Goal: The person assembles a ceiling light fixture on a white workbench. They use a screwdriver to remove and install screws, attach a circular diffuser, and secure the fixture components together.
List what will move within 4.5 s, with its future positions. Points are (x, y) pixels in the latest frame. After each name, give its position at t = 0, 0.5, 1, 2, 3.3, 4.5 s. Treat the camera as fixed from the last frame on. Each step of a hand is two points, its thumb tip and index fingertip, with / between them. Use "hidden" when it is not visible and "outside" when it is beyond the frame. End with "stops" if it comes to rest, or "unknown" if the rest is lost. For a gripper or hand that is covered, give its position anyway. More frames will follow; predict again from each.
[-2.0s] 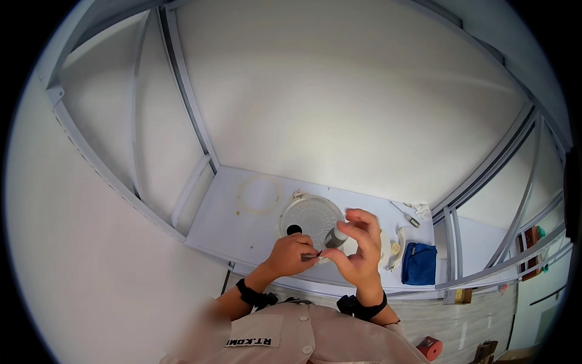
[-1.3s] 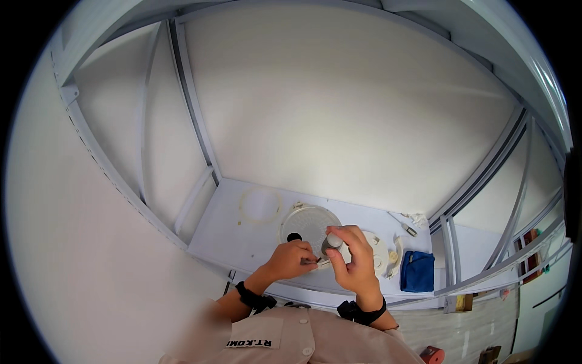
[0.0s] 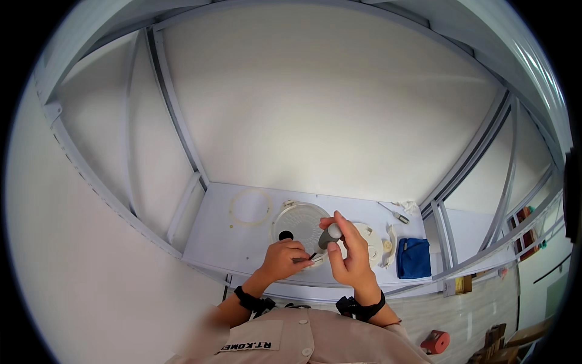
large screwdriver with gray handle: (327, 238) (325, 236) (323, 233) (415, 260) (428, 238) (404, 234)
left hand: (310, 264)/(306, 259) (308, 263)/(302, 259) (311, 261)/(301, 256) (349, 261)/(351, 258) (356, 265)/(351, 266) (342, 260)/(344, 254)
right hand: (323, 247)/(328, 217) (314, 246)/(326, 215) (317, 242)/(331, 209) (425, 262)/(452, 257) (425, 241)/(438, 224) (403, 236)/(404, 211)

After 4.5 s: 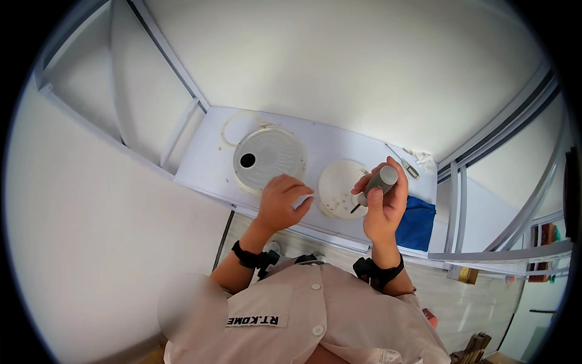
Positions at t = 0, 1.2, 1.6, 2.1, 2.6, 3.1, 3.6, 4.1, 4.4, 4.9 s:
large screwdriver with gray handle: (376, 187) (264, 177) (256, 178) (254, 170) (252, 163) (254, 169) (241, 165) (230, 165) (230, 159) (232, 161)
round white housing with silver metal plate: (269, 160) (262, 158) (258, 152) (249, 147) stops
left hand: (308, 199)/(309, 193) (254, 188)/(246, 178) (272, 197)/(262, 186) (264, 193)/(260, 186) stops
right hand: (371, 189)/(385, 156) (256, 188)/(288, 153) (252, 189)/(272, 159) (256, 178)/(264, 157) (240, 168)/(264, 153) (235, 164)/(261, 150) (228, 166)/(245, 140) (226, 161)/(234, 138) (231, 166)/(229, 143) (229, 168)/(227, 150)

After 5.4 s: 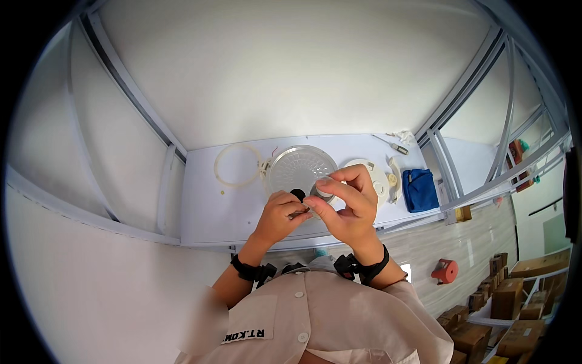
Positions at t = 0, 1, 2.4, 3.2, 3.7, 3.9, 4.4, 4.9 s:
large screwdriver with gray handle: (319, 191) (320, 194) (326, 194) (323, 193) (322, 195) (324, 192) (331, 187) (324, 186)
right hand: (313, 199)/(318, 180) (321, 198)/(322, 171) (324, 200)/(324, 174) (325, 198)/(323, 169) (325, 201)/(320, 177) (325, 200)/(319, 177) (323, 200)/(333, 169) (321, 198)/(328, 160)

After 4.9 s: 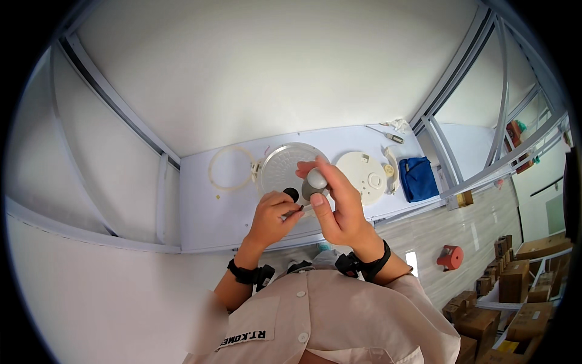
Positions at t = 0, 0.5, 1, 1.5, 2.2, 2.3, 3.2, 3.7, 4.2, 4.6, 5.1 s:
large screwdriver with gray handle: (312, 186) (353, 175) (422, 172) (453, 164) (443, 155) (443, 154) (403, 154) (332, 175) (309, 181) stops
round white housing with silver metal plate: (292, 172) (292, 172) (292, 172) (292, 172) (292, 172) (292, 172) (292, 172) (296, 178) (290, 174) (282, 170) (274, 170)
left hand: (301, 213)/(297, 210) (297, 207)/(294, 201) (345, 193)/(345, 189) (363, 195)/(362, 192) (352, 198)/(351, 194) (352, 198)/(351, 195) (346, 204)/(349, 198) (278, 213)/(271, 194) (290, 211)/(279, 201) (297, 211)/(285, 202) (291, 211)/(286, 202)
right hand: (310, 198)/(314, 158) (358, 181)/(389, 142) (426, 167)/(452, 149) (453, 159)/(469, 142) (440, 151)/(452, 132) (440, 151)/(452, 131) (396, 158)/(414, 123) (319, 188)/(350, 143) (294, 194)/(323, 151) stops

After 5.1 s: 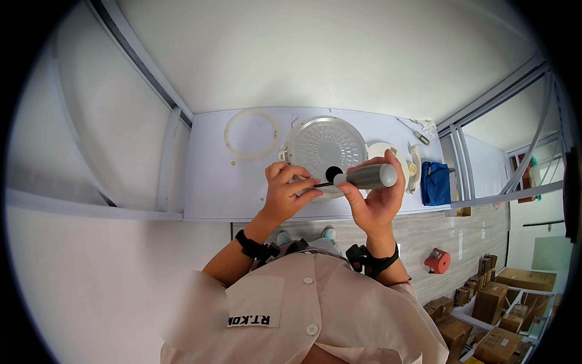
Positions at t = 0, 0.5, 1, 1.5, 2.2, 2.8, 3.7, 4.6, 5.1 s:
large screwdriver with gray handle: (359, 177) (350, 175) (338, 177) (347, 171) (342, 165) (346, 168) (347, 168) (341, 172) (375, 155)
right hand: (338, 187)/(384, 148) (327, 178)/(375, 152) (328, 190)/(347, 150) (342, 178)/(361, 154) (341, 172)/(358, 138) (353, 174)/(361, 143) (344, 176)/(357, 145) (342, 176)/(346, 143) (364, 161)/(407, 119)

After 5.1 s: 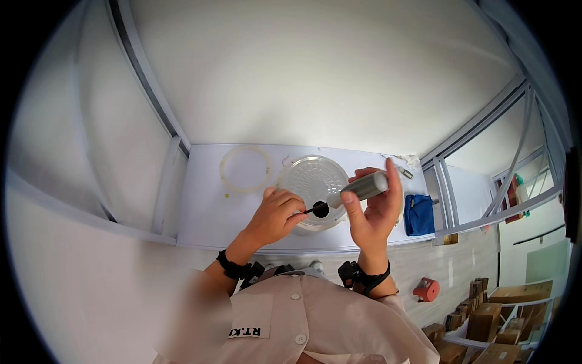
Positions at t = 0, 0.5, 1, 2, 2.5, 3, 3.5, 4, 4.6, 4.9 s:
large screwdriver with gray handle: (356, 191) (411, 200) (459, 199) (459, 198) (461, 198) (454, 196) (428, 196) (368, 204) (362, 217) (357, 222)
left hand: (304, 217)/(301, 212) (332, 208)/(331, 204) (375, 213)/(373, 210) (364, 216)/(363, 216) (365, 218)/(363, 217) (379, 216)/(379, 208) (355, 220)/(358, 215) (296, 217)/(293, 196) (292, 219)/(284, 204) (301, 226)/(289, 218)
right hand: (345, 197)/(384, 158) (427, 200)/(448, 179) (471, 197)/(481, 186) (465, 197)/(475, 184) (466, 196)/(476, 184) (457, 194)/(468, 179) (427, 199)/(434, 173) (363, 210)/(384, 178) (358, 219)/(388, 193) (356, 224)/(383, 195)

